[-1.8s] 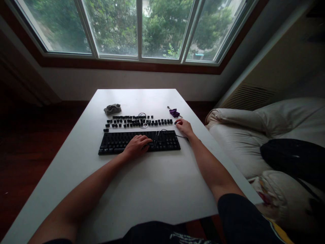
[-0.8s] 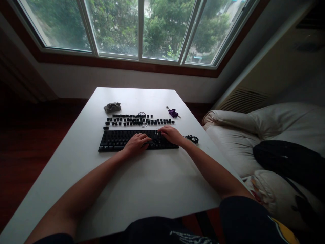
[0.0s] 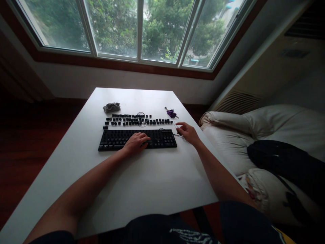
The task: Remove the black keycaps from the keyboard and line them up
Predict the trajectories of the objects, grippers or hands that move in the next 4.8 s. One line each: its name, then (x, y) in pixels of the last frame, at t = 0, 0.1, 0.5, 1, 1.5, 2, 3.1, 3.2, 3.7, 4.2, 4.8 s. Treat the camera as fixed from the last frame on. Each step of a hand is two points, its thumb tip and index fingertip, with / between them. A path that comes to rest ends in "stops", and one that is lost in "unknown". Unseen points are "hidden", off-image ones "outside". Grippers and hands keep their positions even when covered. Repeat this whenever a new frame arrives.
right hand: (177, 129)/(176, 126) (182, 129)/(182, 128) (184, 130)/(184, 127) (177, 128)/(178, 131) (179, 131)/(179, 133) (177, 131)/(176, 133) (172, 133)/(173, 133) (172, 132)/(173, 132) (172, 131)/(173, 132) (173, 130)/(174, 132) (178, 127)/(176, 132)

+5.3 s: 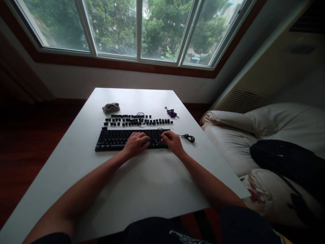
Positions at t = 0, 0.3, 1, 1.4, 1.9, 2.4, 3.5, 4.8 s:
wide black keycap: hidden (154, 143) (157, 138) (154, 140) (174, 120) (175, 123) (174, 123) (172, 123)
left hand: (148, 143)/(150, 141) (153, 146)/(151, 146) (149, 143)/(149, 143) (151, 144)/(150, 144) (149, 148)/(152, 145) (147, 146)/(150, 142) (147, 147)/(150, 142) (139, 140)/(136, 132)
right hand: (163, 135)/(162, 136) (160, 138)/(159, 138) (164, 137)/(161, 137) (155, 142)/(155, 140) (175, 120)/(176, 122) (175, 123)/(176, 124) (174, 121)/(177, 123) (153, 137)/(150, 130)

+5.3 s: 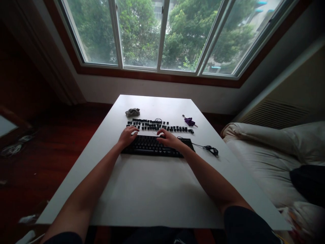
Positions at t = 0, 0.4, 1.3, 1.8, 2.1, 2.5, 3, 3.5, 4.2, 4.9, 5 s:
left hand: (138, 133)/(139, 132) (130, 135)/(132, 134) (129, 134)/(131, 134) (127, 134)/(130, 132) (127, 134)/(130, 133) (130, 134)/(131, 133) (130, 136)/(132, 135) (130, 135)/(132, 134) (133, 135)/(135, 133) (133, 133)/(135, 132) (131, 131)/(133, 131)
right hand: (158, 140)/(159, 136) (147, 134)/(146, 134) (128, 133)/(128, 132) (127, 138)/(126, 137) (127, 139)/(127, 139) (131, 139)/(129, 138) (132, 136)/(132, 139) (137, 130)/(136, 133) (138, 129)/(137, 132) stops

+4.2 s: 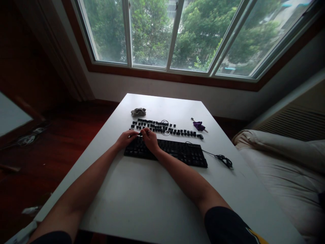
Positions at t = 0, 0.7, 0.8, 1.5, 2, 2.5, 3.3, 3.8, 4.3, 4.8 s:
wire keycap puller: (144, 133) (144, 131) (144, 130) (146, 131) (147, 131) (147, 132) (153, 139) stops
black keycap: (139, 136) (141, 133) (141, 134) (142, 134) (135, 130) (135, 129) stops
left hand: (137, 136)/(139, 134) (137, 134)/(139, 133) (135, 133)/(138, 132) (138, 135)/(140, 132) (137, 131)/(139, 129) (138, 130)/(140, 128) (138, 130)/(139, 131) (135, 128)/(135, 126) stops
right hand: (143, 130)/(141, 134) (145, 129)/(143, 132) (145, 129)/(143, 132) (146, 129)/(144, 133) (145, 130)/(144, 135) (145, 130)/(144, 134) (149, 141)/(149, 142) stops

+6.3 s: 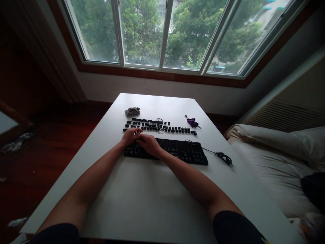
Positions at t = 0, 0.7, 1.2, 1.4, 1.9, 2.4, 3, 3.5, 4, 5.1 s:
wire keycap puller: (140, 136) (147, 135) (147, 135) (147, 135) (147, 136) (151, 135) (153, 132) stops
black keycap: hidden hidden hidden hidden (145, 138) (146, 137) (148, 136) (147, 135) (146, 136) (132, 127)
left hand: (140, 133)/(143, 132) (139, 132)/(141, 132) (141, 133)/(142, 133) (142, 134)/(144, 134) (142, 135)/(144, 135) (143, 136)/(145, 136) (146, 137)/(149, 135) (146, 137)/(148, 136) (146, 137)/(149, 136) (135, 127)/(134, 124)
right hand: (138, 141)/(138, 141) (145, 141)/(145, 139) (146, 141)/(145, 140) (145, 141)/(144, 140) (147, 140)/(147, 140) (149, 136)/(151, 136) (153, 132)/(154, 132) stops

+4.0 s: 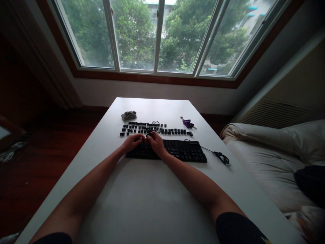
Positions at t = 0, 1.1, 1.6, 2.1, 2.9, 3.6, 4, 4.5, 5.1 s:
black keycap: (142, 139) (128, 131) (129, 131) (129, 130) (128, 133) stops
left hand: (142, 140)/(145, 139) (131, 131)/(130, 128) (130, 132)/(130, 128) (131, 131)/(133, 128) (131, 132)/(132, 130) (131, 134)/(132, 132) stops

